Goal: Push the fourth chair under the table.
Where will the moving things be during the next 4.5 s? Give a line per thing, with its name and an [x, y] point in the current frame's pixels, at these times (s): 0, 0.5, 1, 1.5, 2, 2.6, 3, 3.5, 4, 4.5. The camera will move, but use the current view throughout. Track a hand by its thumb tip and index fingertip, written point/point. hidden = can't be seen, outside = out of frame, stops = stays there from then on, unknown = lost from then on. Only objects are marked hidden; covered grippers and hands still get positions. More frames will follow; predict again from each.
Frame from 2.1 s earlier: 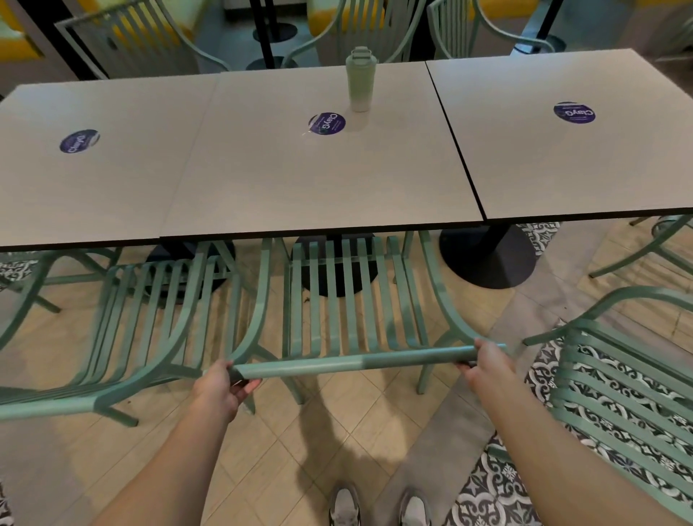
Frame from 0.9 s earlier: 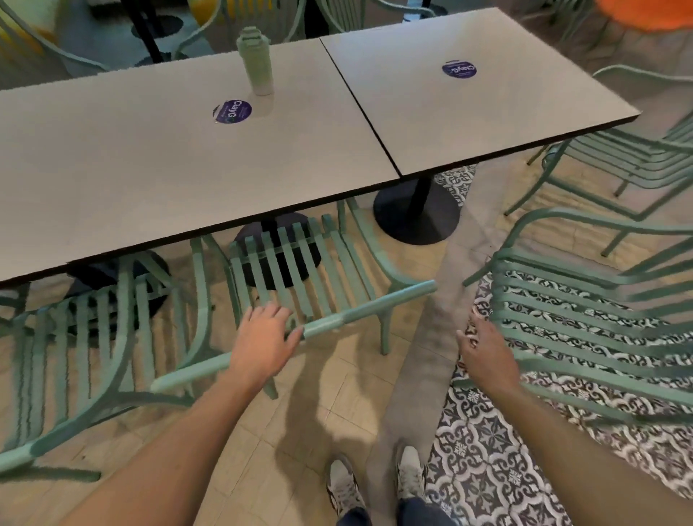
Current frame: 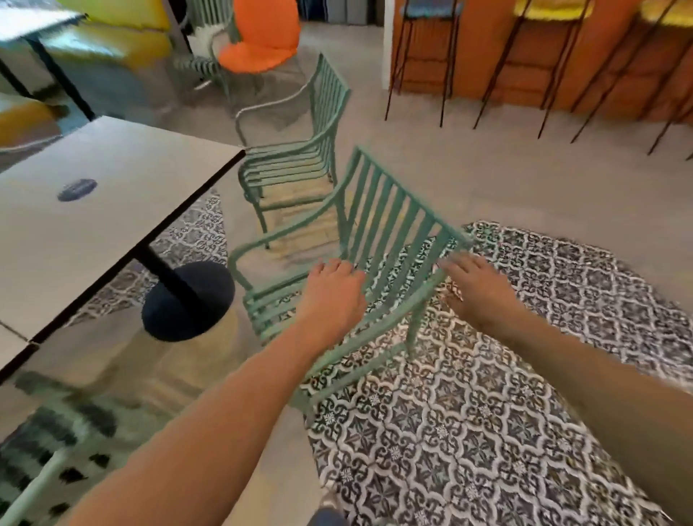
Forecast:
green slatted armchair: [352, 277] [352, 277] [352, 277] [331, 291] [329, 290] [339, 301] [341, 301] [330, 288] [329, 284] [325, 284]
left hand: [362, 291]/[359, 272] [432, 202]/[424, 189] [443, 180]/[423, 179] [429, 184]/[406, 187] [416, 179]/[394, 200] [436, 201]/[430, 224] [442, 217]/[439, 233] [419, 248]/[410, 261] [388, 265]/[388, 308] [390, 263]/[389, 273]
right hand: [443, 291]/[439, 259] [486, 211]/[467, 186] [492, 170]/[471, 147] [455, 155]/[433, 142] [414, 166]/[388, 160] [399, 158]/[375, 176] [409, 171]/[392, 181] [421, 192]/[412, 193] [406, 156]/[408, 145] [400, 174]/[402, 180]

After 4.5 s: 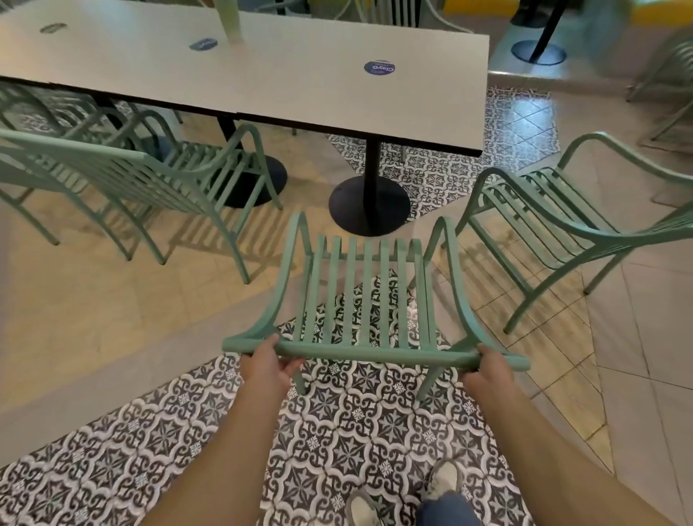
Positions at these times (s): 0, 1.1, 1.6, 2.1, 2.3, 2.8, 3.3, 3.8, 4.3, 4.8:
green slatted armchair: [368, 304] [342, 235] [335, 217] [334, 207] [335, 206] [342, 202] [347, 198] [351, 199] [351, 198] [347, 193]
left hand: [284, 337]/[279, 340] [252, 218]/[247, 227] [243, 190]/[237, 197] [242, 176]/[235, 183] [242, 172]/[236, 180] [253, 168]/[243, 175] [268, 161]/[254, 169] [275, 160]/[267, 168] [275, 160]/[266, 167] [266, 150]/[249, 164]
right hand: [472, 340]/[480, 352] [397, 236]/[405, 248] [375, 213]/[383, 224] [371, 201]/[383, 218] [370, 200]/[382, 217] [380, 194]/[392, 210] [393, 184]/[405, 201] [400, 181]/[411, 196] [401, 182]/[412, 196] [415, 177]/[420, 191]

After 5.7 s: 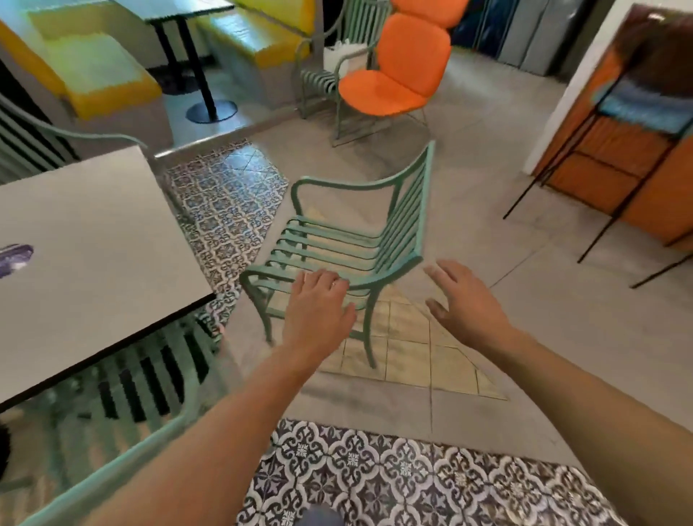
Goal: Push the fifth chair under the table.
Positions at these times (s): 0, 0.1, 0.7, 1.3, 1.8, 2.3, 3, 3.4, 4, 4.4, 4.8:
green slatted armchair: [341, 244] [341, 244] [332, 260] [333, 276] [325, 260] [317, 244] [286, 236] [289, 230] [287, 240] [284, 243] [281, 240]
left hand: [354, 300]/[346, 280] [391, 269]/[383, 252] [437, 205]/[424, 196] [432, 194]/[421, 198] [415, 163]/[403, 170] [394, 137]/[385, 144] [345, 120]/[340, 134] [346, 154]/[348, 166] [356, 149]/[361, 161] stops
right hand: [426, 296]/[426, 259] [452, 274]/[450, 237] [466, 199]/[455, 172] [434, 193]/[418, 184] [410, 157]/[397, 158] [386, 132]/[377, 135] [345, 116]/[331, 122] [317, 95]/[321, 97] [308, 112]/[308, 117] [293, 108]/[296, 116] [296, 109]/[298, 116]

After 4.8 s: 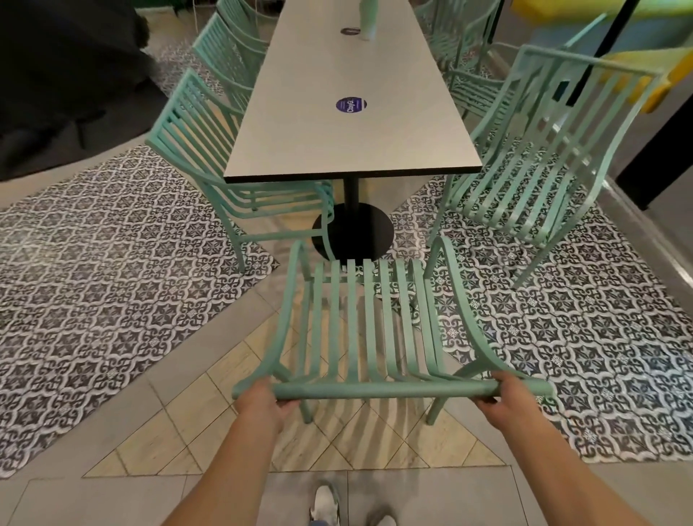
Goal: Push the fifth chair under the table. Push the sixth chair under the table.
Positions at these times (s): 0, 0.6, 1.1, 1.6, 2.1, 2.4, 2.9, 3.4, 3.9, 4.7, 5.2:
green slatted armchair: [374, 328] [366, 296] [362, 283] [360, 282] [362, 284] [361, 286] [359, 283] [358, 279] [358, 280] [359, 281] [359, 274]
left hand: [278, 376]/[271, 383] [278, 318]/[271, 327] [280, 297]/[274, 303] [279, 290]/[272, 298] [280, 296]/[272, 305] [279, 301]/[271, 308] [275, 299]/[265, 304] [276, 291]/[268, 300] [277, 293]/[269, 302] [273, 295]/[259, 308] [352, 263]/[351, 253]
right hand: [487, 361]/[490, 374] [463, 311]/[466, 317] [463, 282]/[465, 293] [460, 286]/[464, 296] [465, 292]/[467, 301] [466, 292]/[469, 301] [459, 285]/[463, 294] [457, 281]/[460, 289] [457, 280]/[460, 290] [460, 284]/[463, 294] [496, 279]/[517, 274]

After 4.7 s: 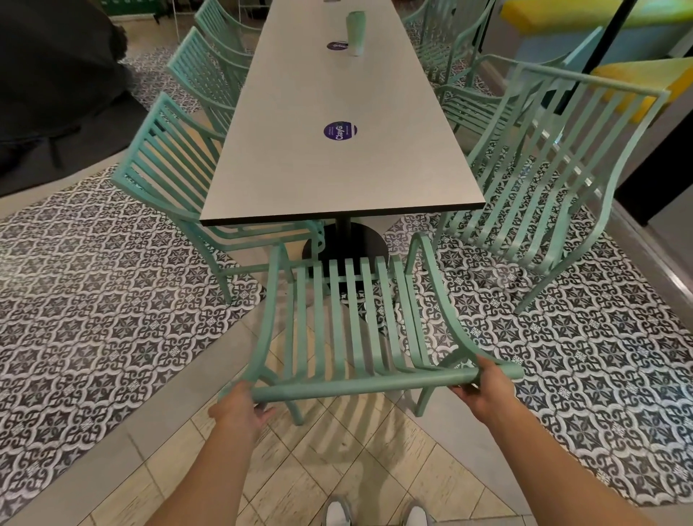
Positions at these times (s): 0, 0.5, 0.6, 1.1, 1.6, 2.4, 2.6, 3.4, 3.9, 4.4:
green slatted armchair: [354, 325] [475, 249] stops
green slatted armchair: [528, 195] [528, 195] [528, 195] [528, 195] [528, 195] [528, 195] [528, 195] [528, 195] [536, 181] [548, 172]
left hand: [254, 381]/[239, 393] [346, 346]/[345, 329] [391, 340]/[392, 323] [636, 275]/[625, 260] outside outside outside/[691, 89] [619, 70]/[596, 81] [621, 83]/[611, 88] [644, 98]/[629, 99]
right hand: [471, 357]/[474, 364] [516, 361]/[538, 350] [544, 364]/[559, 347] outside outside outside outside [612, 61]/[592, 56] [609, 74]/[580, 84] [644, 76]/[606, 93]

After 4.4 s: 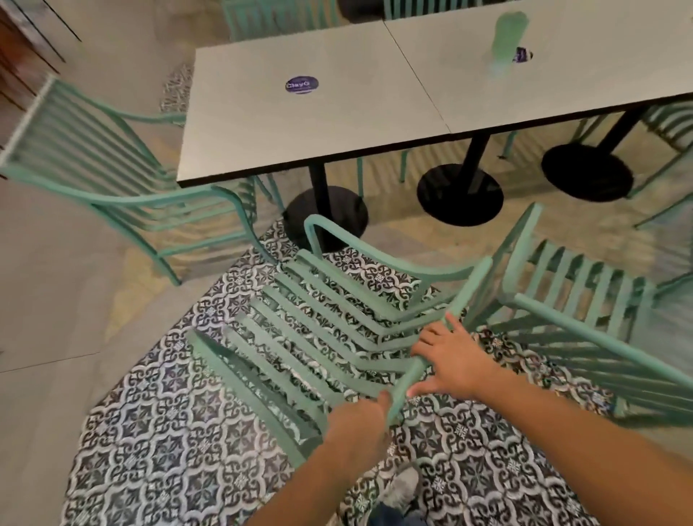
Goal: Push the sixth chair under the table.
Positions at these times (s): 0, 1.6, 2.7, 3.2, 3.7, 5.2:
green slatted armchair: [341, 336] [335, 331] [354, 311] [353, 296] [344, 286] [344, 286]
left hand: [385, 422]/[388, 395] [211, 433]/[214, 429] [243, 382]/[249, 381] [253, 343]/[259, 346] [509, 328]/[498, 339] [674, 340]/[660, 344]
right hand: [405, 393]/[410, 354] [464, 342]/[467, 351] [491, 341]/[487, 345] [479, 310]/[480, 307] [633, 372]/[622, 370] outside

